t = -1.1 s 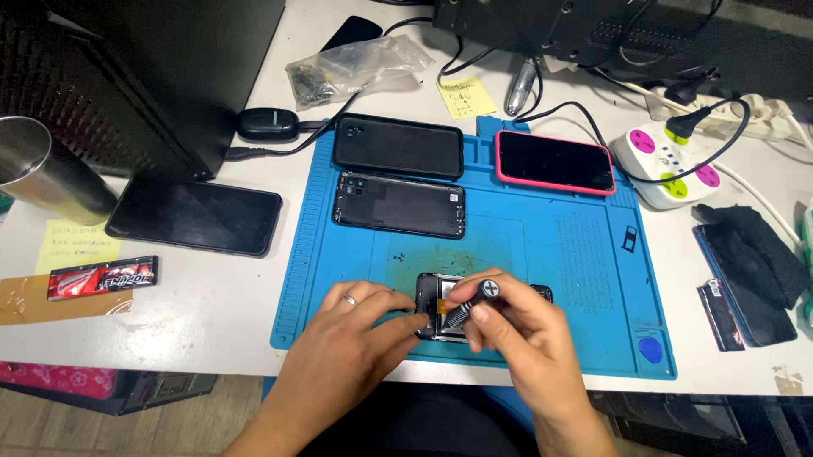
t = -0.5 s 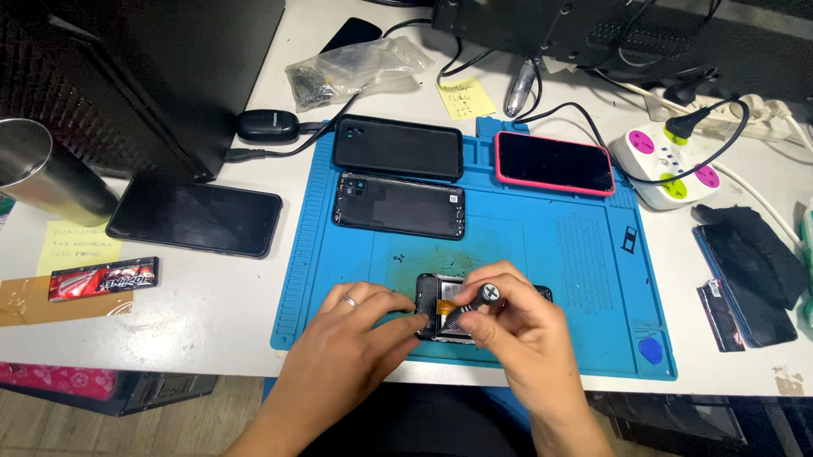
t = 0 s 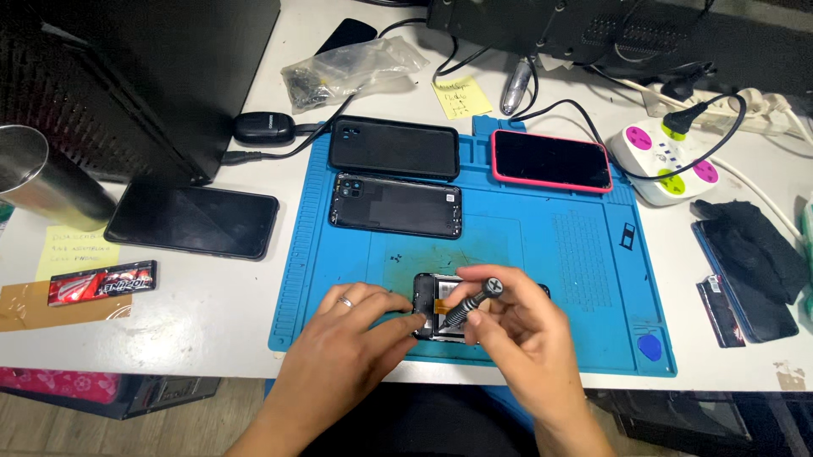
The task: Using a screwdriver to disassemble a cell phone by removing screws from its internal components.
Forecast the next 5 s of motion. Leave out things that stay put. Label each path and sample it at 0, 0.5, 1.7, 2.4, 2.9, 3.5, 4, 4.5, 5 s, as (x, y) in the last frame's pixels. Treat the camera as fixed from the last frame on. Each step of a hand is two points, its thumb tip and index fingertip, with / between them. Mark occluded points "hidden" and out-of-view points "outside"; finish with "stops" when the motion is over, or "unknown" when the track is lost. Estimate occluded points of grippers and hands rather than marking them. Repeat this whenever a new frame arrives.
black precision screwdriver: (470, 303) (483, 305) (529, 288) (538, 289) (624, 294) (609, 294) (605, 293) (606, 294) (515, 381)
left hand: (414, 342)/(421, 318) (421, 339)/(422, 326) (385, 256)/(382, 256) (387, 252)/(390, 252) (442, 353)/(454, 266) (426, 343)/(438, 243) (418, 338)/(444, 256) (416, 338)/(436, 291) (417, 335)/(436, 291)
right hand: (469, 314)/(460, 276) (476, 312)/(472, 295) (530, 286)/(530, 276) (540, 288)/(539, 276) (640, 291)/(633, 284) (625, 290)/(620, 281) (619, 290)/(614, 281) (618, 292)/(612, 282) (485, 390)/(504, 370)

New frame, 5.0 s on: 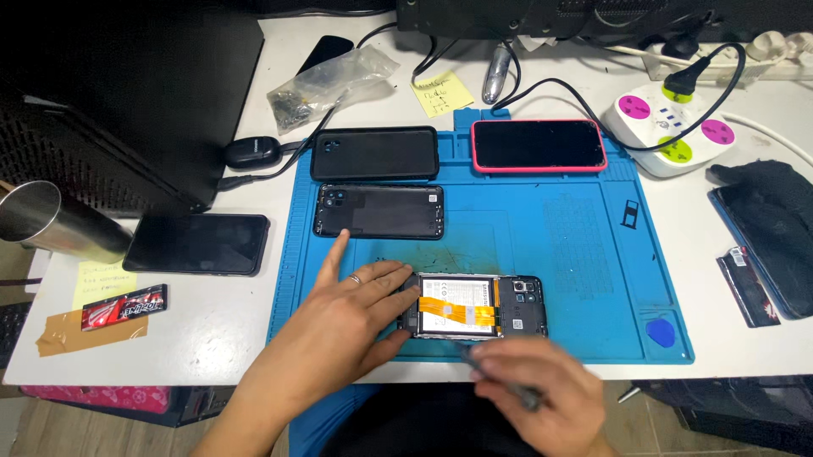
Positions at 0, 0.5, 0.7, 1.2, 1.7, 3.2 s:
black precision screwdriver: (500, 377) (449, 385) (451, 384) (424, 396) (436, 391) (537, 362)
small black phone speaker cover plate: (409, 317) (409, 317) (409, 317) (409, 317) (409, 317) (430, 253)
left hand: (407, 336)/(420, 291) (402, 338)/(418, 294) (402, 336)/(418, 292) (405, 345)/(417, 294) (407, 344)/(418, 289) (390, 244)/(393, 248)
right hand: (472, 387)/(486, 366) (446, 412)/(445, 386) (443, 408)/(445, 381) (404, 400)/(412, 379) (432, 425)/(433, 413) (518, 364)/(539, 350)

